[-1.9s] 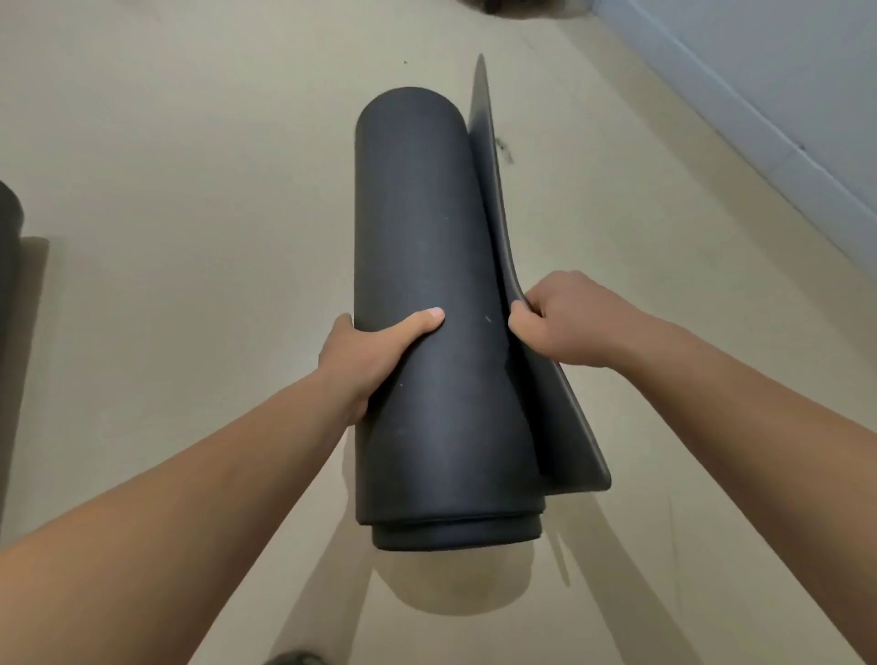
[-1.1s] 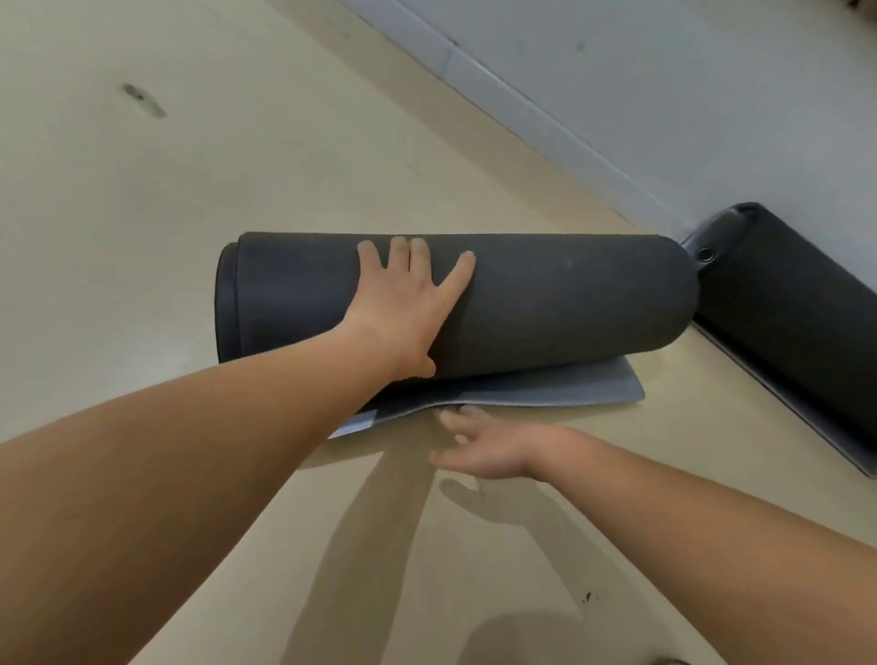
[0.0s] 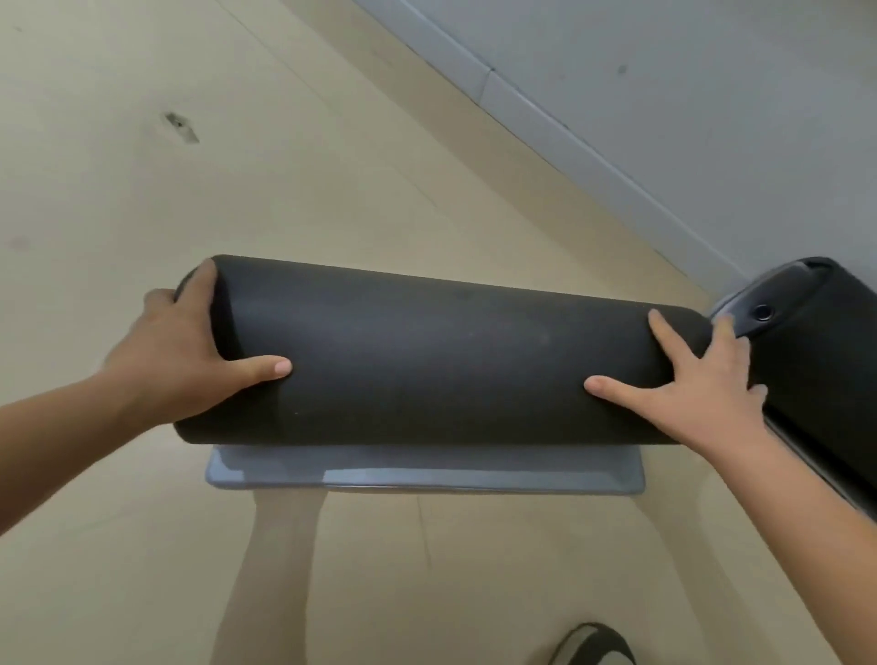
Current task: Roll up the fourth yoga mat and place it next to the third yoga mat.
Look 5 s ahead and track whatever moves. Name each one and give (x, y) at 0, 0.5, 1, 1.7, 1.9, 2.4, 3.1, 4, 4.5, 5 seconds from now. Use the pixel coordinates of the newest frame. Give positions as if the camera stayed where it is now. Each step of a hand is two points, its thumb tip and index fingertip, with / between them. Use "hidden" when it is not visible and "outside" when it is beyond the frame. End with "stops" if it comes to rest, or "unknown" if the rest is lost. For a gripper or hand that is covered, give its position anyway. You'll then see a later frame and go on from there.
rolled black yoga mat: (445, 363) (535, 331) (520, 328) (540, 322) (542, 323) (585, 233) (615, 226) (665, 187) (669, 190) (572, 159)
left hand: (297, 365)/(221, 267) (382, 271)/(337, 191) (448, 301)/(410, 345) (498, 299)/(459, 331) (575, 330)/(511, 347) (595, 230)/(565, 261) (650, 195)/(569, 226) (715, 191)/(622, 216) (641, 198)/(583, 221) (256, 276)/(254, 295)
right hand: (579, 374)/(645, 299) (635, 387)/(748, 346) (577, 388)/(586, 267) (607, 389)/(631, 286) (591, 404)/(628, 292) (604, 311)/(649, 210) (648, 279)/(663, 178) (694, 271)/(730, 172) (668, 287)/(721, 190) (350, 316)/(365, 294)

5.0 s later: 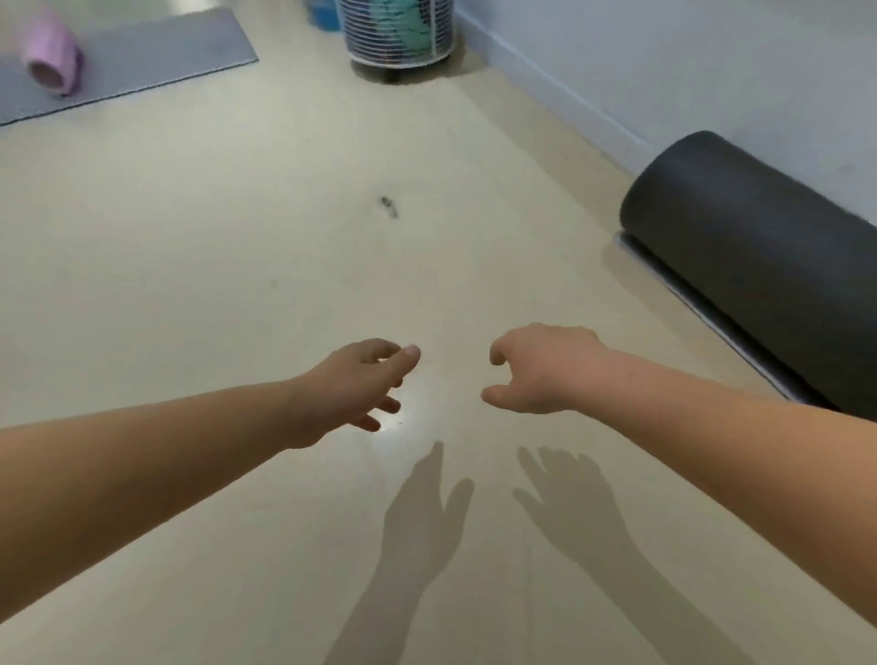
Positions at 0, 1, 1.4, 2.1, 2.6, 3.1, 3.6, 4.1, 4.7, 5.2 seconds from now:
rolled black yoga mat: hidden outside outside outside outside (10, 427) (415, 497) outside outside outside
left hand: (414, 344)/(408, 356) outside outside outside outside (84, 428)/(111, 388) (410, 544)/(474, 401) outside/(846, 570) (788, 629)/(704, 462) outside
right hand: (483, 391)/(500, 371) outside outside outside (59, 407)/(62, 426) (235, 405)/(234, 427) (464, 583)/(487, 613) outside outside outside

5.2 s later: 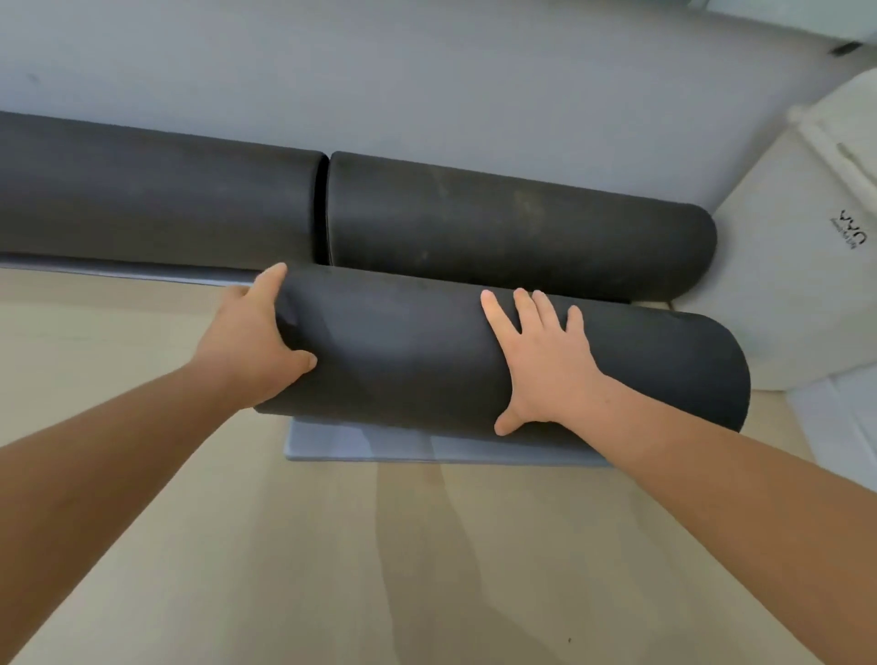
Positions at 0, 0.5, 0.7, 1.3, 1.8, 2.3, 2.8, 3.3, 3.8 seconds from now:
rolled black yoga mat: (500, 359) (531, 323) (541, 321) (455, 319) hidden hidden hidden hidden hidden
left hand: (313, 358)/(276, 261) (338, 320)/(306, 226) (346, 339)/(312, 256) (124, 479)/(102, 403) unknown
right hand: (486, 431)/(484, 282) (507, 385)/(509, 263) (515, 386)/(516, 268) (193, 427)/(218, 387) outside unknown

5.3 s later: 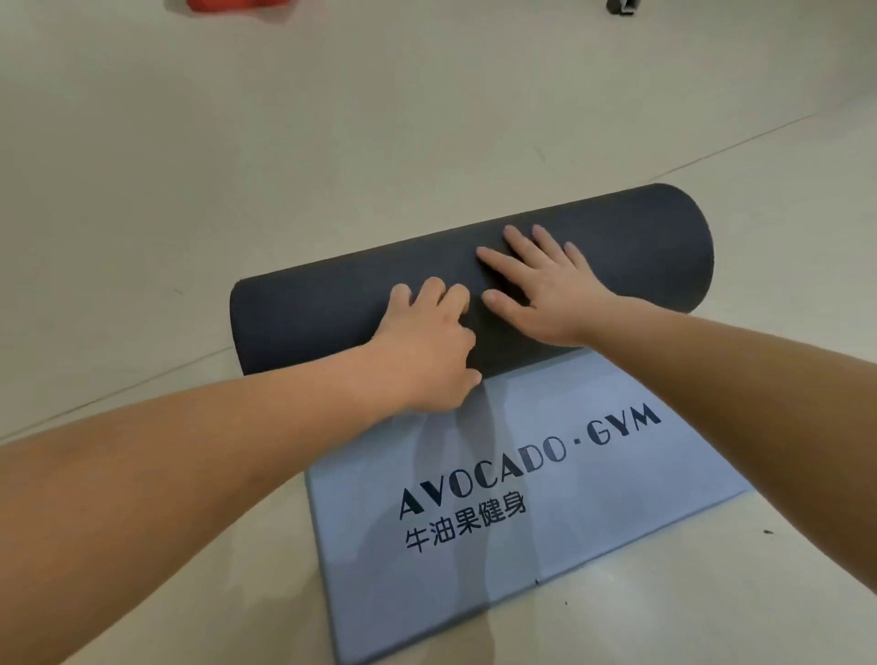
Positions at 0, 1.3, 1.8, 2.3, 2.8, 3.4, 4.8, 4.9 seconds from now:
black and grey yoga mat with logo: (477, 291) (588, 605) outside hidden hidden hidden hidden hidden
left hand: (485, 367)/(458, 343) (565, 567)/(524, 523) outside unknown
right hand: (484, 291)/(481, 249) outside outside unknown

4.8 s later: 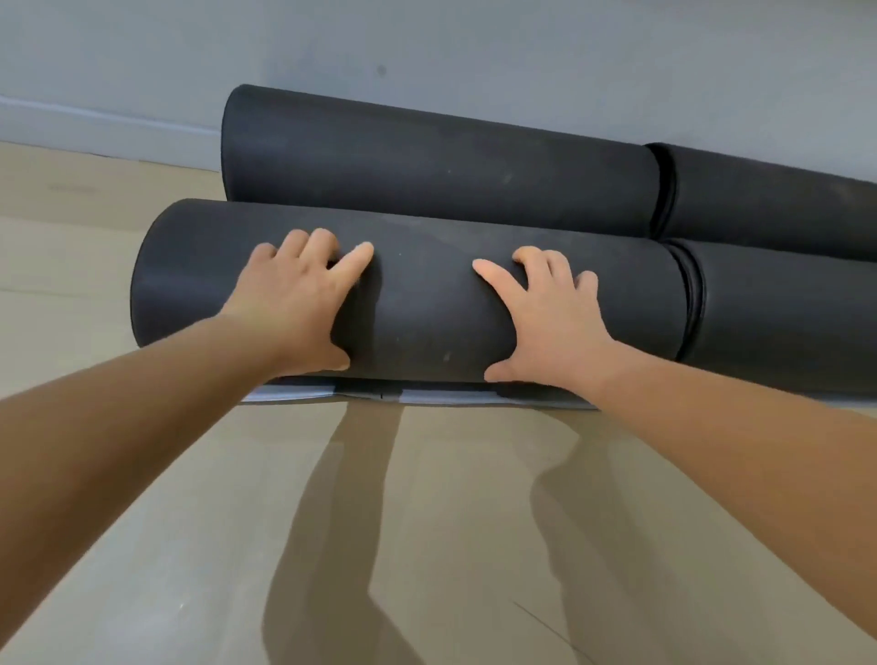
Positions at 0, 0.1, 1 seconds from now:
black and grey yoga mat with logo: (411, 299) (417, 296) (429, 297)
left hand: (359, 357)/(373, 234) (359, 358)/(372, 205) (365, 366)/(369, 238)
right hand: (485, 378)/(484, 259) (483, 375)/(481, 229) (505, 378)/(490, 252)

